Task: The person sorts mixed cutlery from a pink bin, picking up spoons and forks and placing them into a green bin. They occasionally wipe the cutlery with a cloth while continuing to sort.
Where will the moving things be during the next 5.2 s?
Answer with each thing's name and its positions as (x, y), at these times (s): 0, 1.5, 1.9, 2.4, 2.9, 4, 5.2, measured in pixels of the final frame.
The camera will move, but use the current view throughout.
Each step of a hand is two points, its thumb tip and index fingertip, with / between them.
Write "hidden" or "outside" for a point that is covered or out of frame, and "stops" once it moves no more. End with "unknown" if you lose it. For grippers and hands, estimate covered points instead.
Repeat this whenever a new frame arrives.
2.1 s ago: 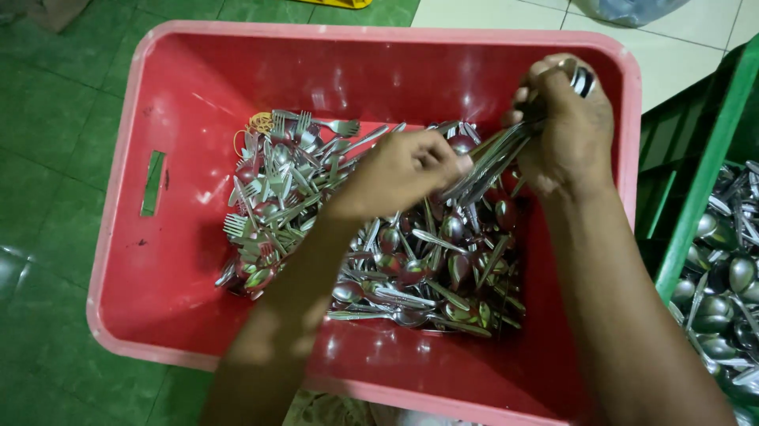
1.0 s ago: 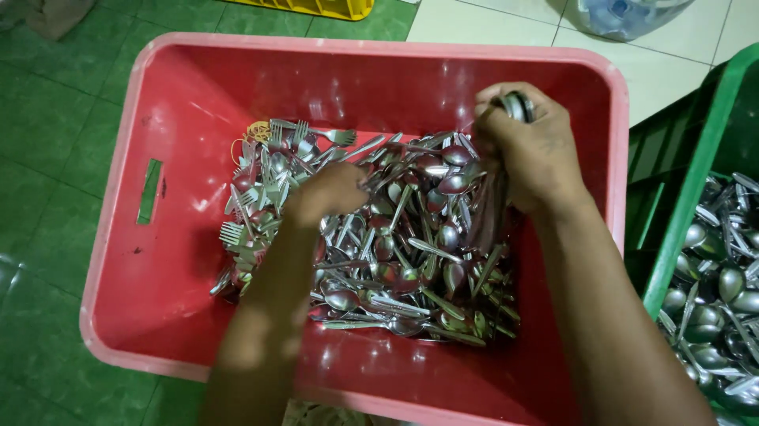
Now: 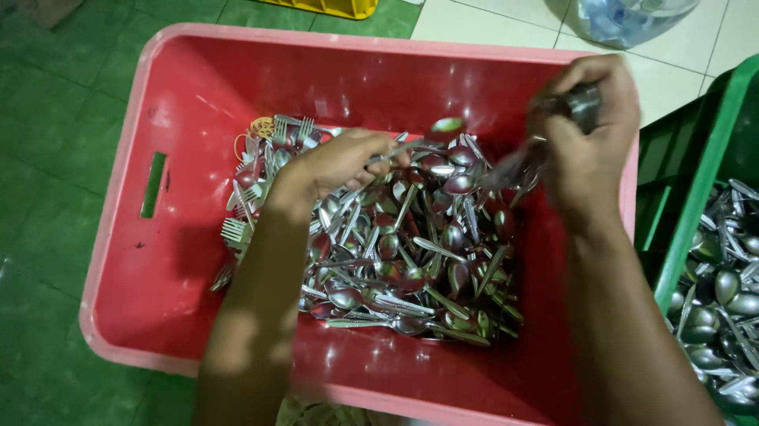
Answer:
stacked bundle of metal spoons: (543, 142) (493, 175) (479, 164) (487, 187) (483, 173) (469, 181) (488, 154)
metal spoon: hidden hidden (378, 184) (468, 135) hidden hidden hidden
small handful of metal spoons: hidden hidden hidden hidden hidden (347, 140) (379, 125)
left hand: (390, 140)/(406, 164) (341, 255)/(337, 249) (379, 194)/(362, 188) (470, 122)/(461, 101) (368, 229)/(333, 206) (324, 116)/(312, 113) (318, 85)/(339, 92)
right hand: (547, 118)/(562, 86) (492, 103)/(500, 91) (437, 169)/(453, 135) (461, 152)/(462, 123) (464, 129)/(467, 95) (429, 155)/(448, 127) (465, 111)/(495, 83)

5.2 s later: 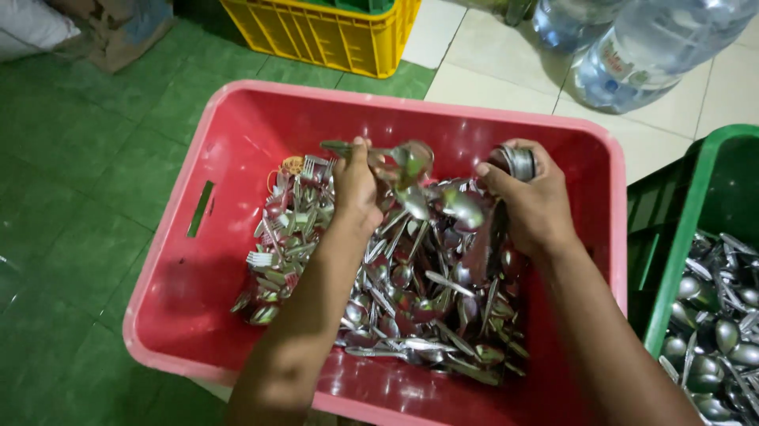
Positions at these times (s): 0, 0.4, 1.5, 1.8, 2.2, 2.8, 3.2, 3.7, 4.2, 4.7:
stacked bundle of metal spoons: (498, 201) (487, 205) (552, 196) (526, 200) (524, 193) (531, 191) (506, 213) (497, 224) (512, 203) (505, 213)
small handful of metal spoons: (401, 172) (396, 175) (432, 162) (439, 146) (479, 172) (453, 188) (435, 200) (460, 218) (441, 189) (460, 234)
left hand: (352, 136)/(368, 142) (359, 149)/(375, 152) (379, 148)/(384, 157) (386, 145)/(390, 150) (455, 175)/(456, 181) (468, 181)/(480, 199) (417, 165)/(425, 166) (477, 224)/(486, 245) (415, 169)/(434, 185) (467, 212)/(471, 226)
right hand: (479, 164)/(505, 144) (452, 199)/(472, 159) (600, 156)/(609, 125) (559, 153)/(576, 134) (533, 141)/(562, 132) (557, 147)/(578, 131) (504, 150)/(517, 149) (501, 163)/(511, 163) (539, 164)/(556, 156) (511, 163)/(523, 158)

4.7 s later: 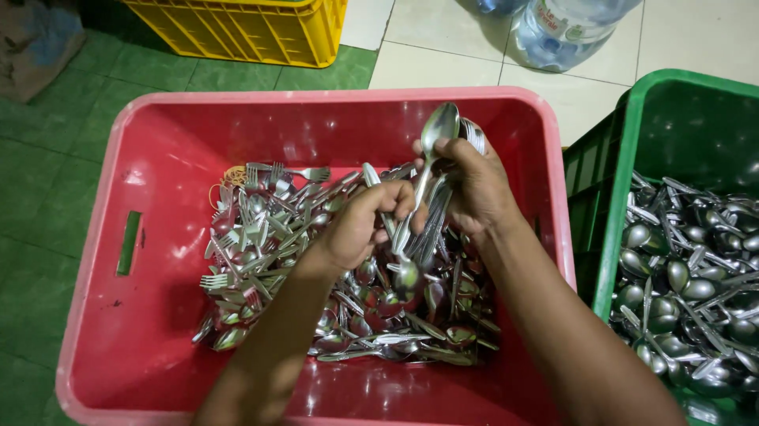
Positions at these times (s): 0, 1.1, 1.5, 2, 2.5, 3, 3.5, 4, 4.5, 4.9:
stacked bundle of metal spoons: (441, 195) (422, 207) (456, 169) (455, 175) (446, 202) (435, 210) (437, 205) (458, 201) (500, 290) (618, 386)
small handful of metal spoons: (394, 225) (384, 194) hidden hidden hidden hidden hidden hidden hidden hidden
metal spoon: hidden hidden hidden hidden hidden hidden (368, 193) (348, 216) (364, 242) (395, 292)
left hand: (397, 201)/(405, 215) (403, 187)/(417, 176) (384, 181)/(382, 157) (416, 204)/(401, 191) (352, 169)/(353, 157) (398, 147)/(399, 135) (357, 207)/(357, 188) (353, 189)/(349, 176) (536, 258)/(537, 202) (426, 275)/(429, 267)
right hand: (439, 143)/(452, 136) (437, 135)/(440, 135) (502, 117)/(504, 111) (488, 120)/(488, 113) (411, 166)/(423, 146) (418, 156)/(426, 145) (446, 135)/(452, 135) (456, 140)/(462, 133) (522, 238)/(530, 196) (676, 336)/(688, 289)

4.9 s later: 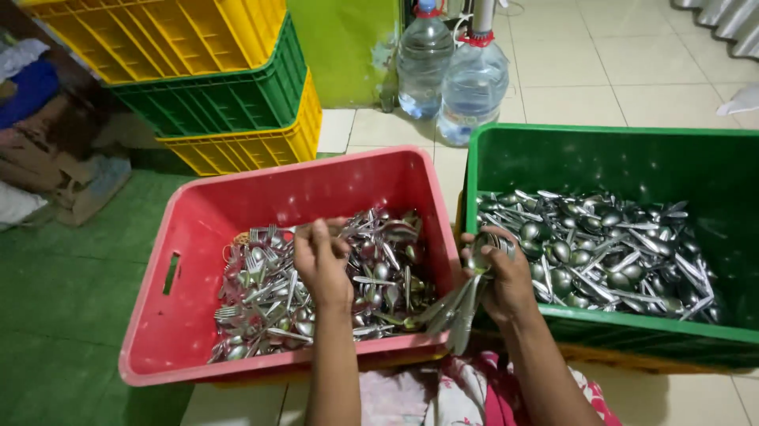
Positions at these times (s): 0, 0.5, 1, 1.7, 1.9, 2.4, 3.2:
stacked bundle of metal spoons: (468, 290) (471, 278) (502, 260) (511, 273) (510, 276) (506, 288) (499, 280)
metal spoon: (311, 228) (462, 260) (465, 244) hidden hidden hidden hidden
left hand: (323, 217)/(327, 217) (419, 233)/(418, 242) (416, 243)/(425, 253) (496, 290)/(481, 278) (494, 292)/(484, 280) (502, 310)/(505, 324) (499, 322)/(479, 339)
right hand: (480, 246)/(485, 223) (487, 239)/(507, 223) (535, 226)/(553, 212) (528, 226)/(539, 221) (527, 229)/(535, 222) (515, 233)/(517, 222) (506, 253)/(505, 231)

